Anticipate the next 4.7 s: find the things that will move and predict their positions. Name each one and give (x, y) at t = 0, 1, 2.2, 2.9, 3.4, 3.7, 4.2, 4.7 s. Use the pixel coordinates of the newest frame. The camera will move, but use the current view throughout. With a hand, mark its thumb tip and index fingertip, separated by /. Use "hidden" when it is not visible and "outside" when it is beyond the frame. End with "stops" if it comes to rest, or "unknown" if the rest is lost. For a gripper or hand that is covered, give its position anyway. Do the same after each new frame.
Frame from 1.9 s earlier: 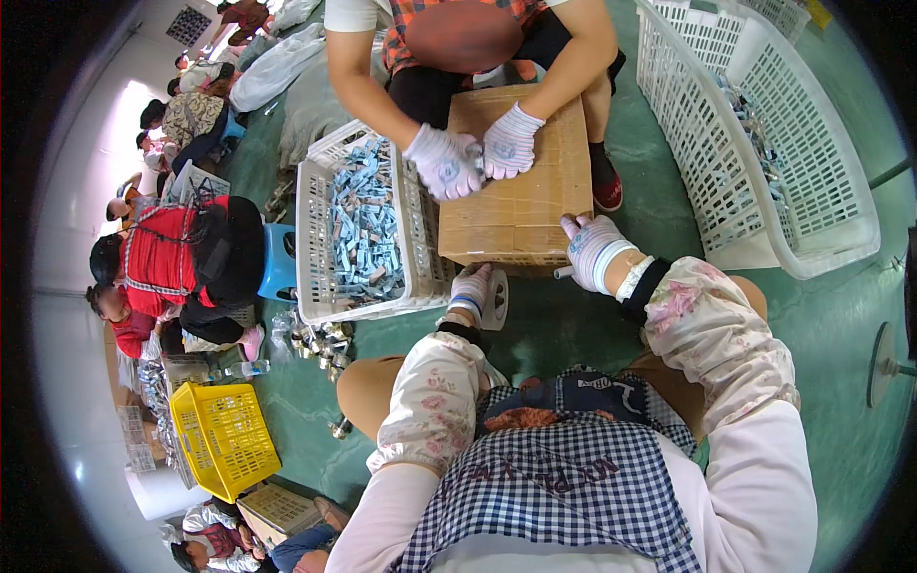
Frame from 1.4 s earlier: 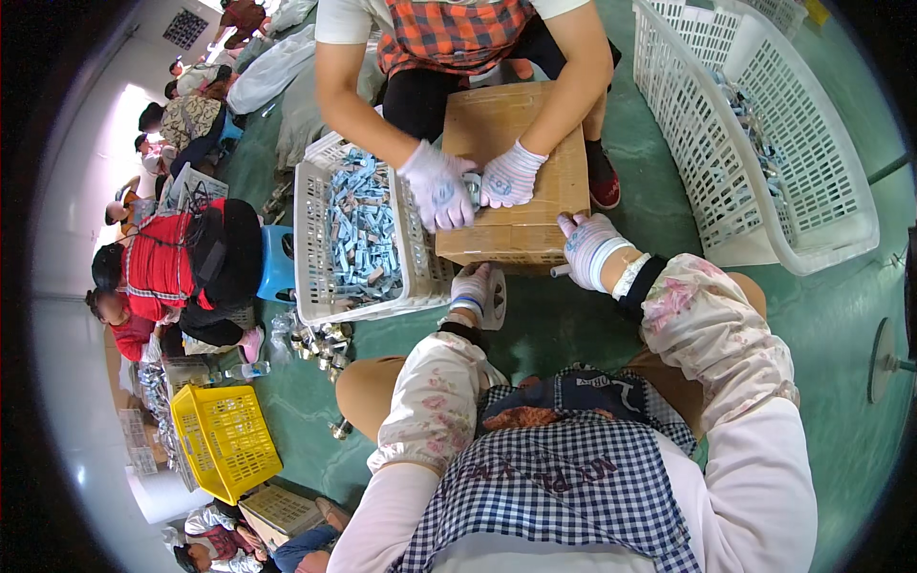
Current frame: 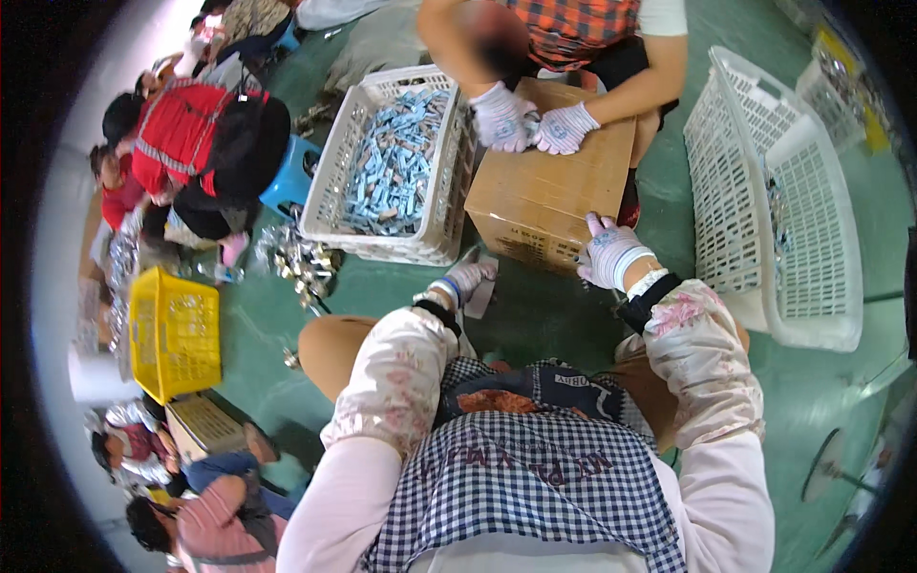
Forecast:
roll of clear tape: (481, 294) (397, 325) (406, 307) (440, 209) (530, 94) (550, 91) (566, 81) (559, 77)
small toothed metal tape cutter: (585, 272) (395, 329) (416, 300) (543, 235) (593, 156) (598, 152) stops
left hand: (491, 271)/(491, 264) (403, 304)/(411, 295) (406, 301)/(406, 295) (442, 159)/(449, 163) (522, 56)/(527, 63) (539, 57)/(542, 62) (555, 49)/(557, 54) (549, 43)/(552, 49)
right hand: (585, 268)/(594, 244) (388, 317)/(398, 317) (404, 272)/(411, 285) (536, 249)/(554, 237) (588, 160)/(605, 155) (596, 157)/(610, 150) stops

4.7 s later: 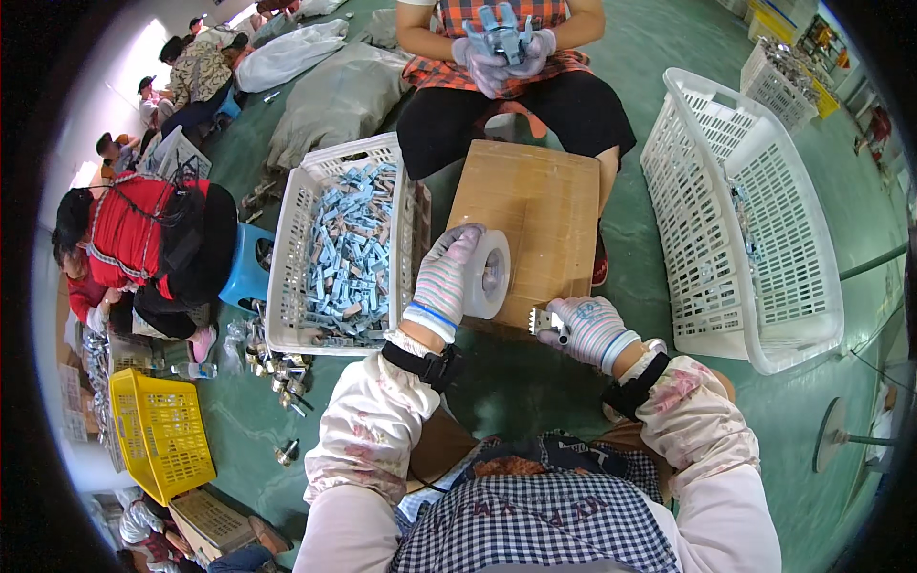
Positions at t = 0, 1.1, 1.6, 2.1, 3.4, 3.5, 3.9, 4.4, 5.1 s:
roll of clear tape: (487, 274) (488, 264) (489, 261) hidden (498, 247) (500, 256) (496, 360) (447, 435) (491, 457)
small toothed metal tape cutter: (545, 321) (540, 320) (540, 321) (538, 320) (545, 322) (546, 335) (563, 377) (571, 370) (577, 357)
left hand: (470, 229)/(476, 228) (471, 219)/(477, 213) (474, 217)/(475, 209) unknown
right hand: (543, 332)/(557, 314) (539, 332)/(552, 313) (542, 332)/(551, 313) (541, 331)/(550, 313) (548, 333)/(558, 315) (548, 344)/(559, 326) (561, 388)/(576, 363) (567, 383)/(579, 359) (582, 354)/(584, 345)

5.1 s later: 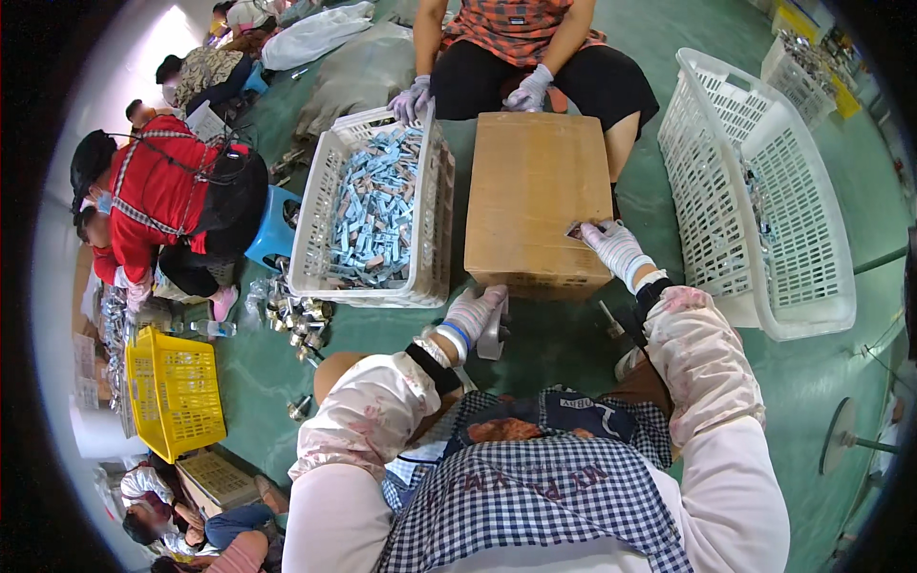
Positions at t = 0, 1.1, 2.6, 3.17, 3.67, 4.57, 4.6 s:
roll of clear tape: (493, 327) (509, 319) stops
left hand: (500, 285)/(483, 289) (511, 287)/(510, 284) stops

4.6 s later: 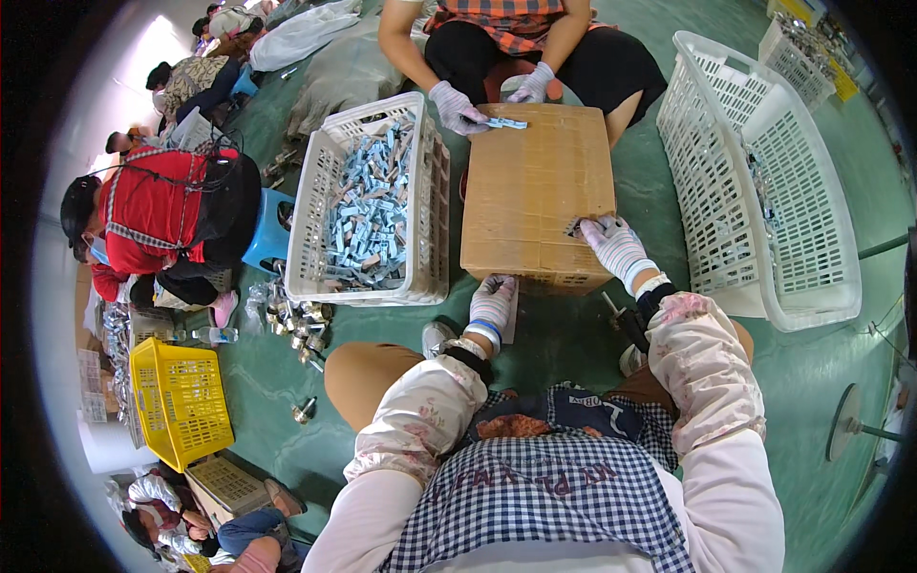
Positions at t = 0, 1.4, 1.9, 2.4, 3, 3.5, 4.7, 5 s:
roll of clear tape: (509, 312) (510, 314) (510, 315) (508, 315) (507, 307) (524, 308) (578, 301) (551, 298)
small toothed metal tape cutter: (576, 228) (576, 231) (575, 232) (573, 230) (573, 219) (606, 210) (650, 203) (625, 200)
left hand: (507, 277)/(506, 276) (506, 280)/(506, 278) (506, 279)/(505, 280) (506, 279)/(505, 280) (503, 267)/(502, 268) (521, 266)/(521, 265) (571, 255)/(568, 255) (548, 255)/(547, 255)
right hand: (583, 220)/(593, 219) (582, 223)/(593, 221) (582, 223)/(592, 221) (581, 223)/(590, 224) (578, 214)/(589, 211) (611, 216)/(608, 211) (661, 207)/(647, 196) (634, 202)/(624, 191)

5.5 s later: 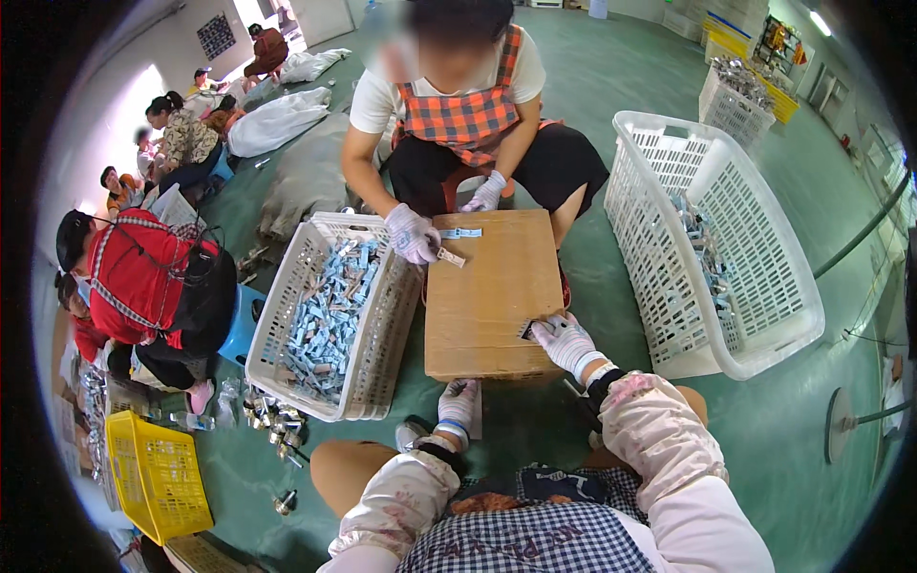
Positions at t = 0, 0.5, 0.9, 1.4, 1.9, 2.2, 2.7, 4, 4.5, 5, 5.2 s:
small toothed metal tape cutter: (529, 331) (523, 331) (523, 334) (524, 333) (518, 334) stops
right hand: (534, 328)/(534, 322) (525, 327)/(528, 321) (527, 332)/(528, 325) (527, 332)/(526, 325) (520, 337)/(520, 329) (514, 336)/(516, 331) (511, 337)/(517, 330) (522, 333)/(530, 325) stops

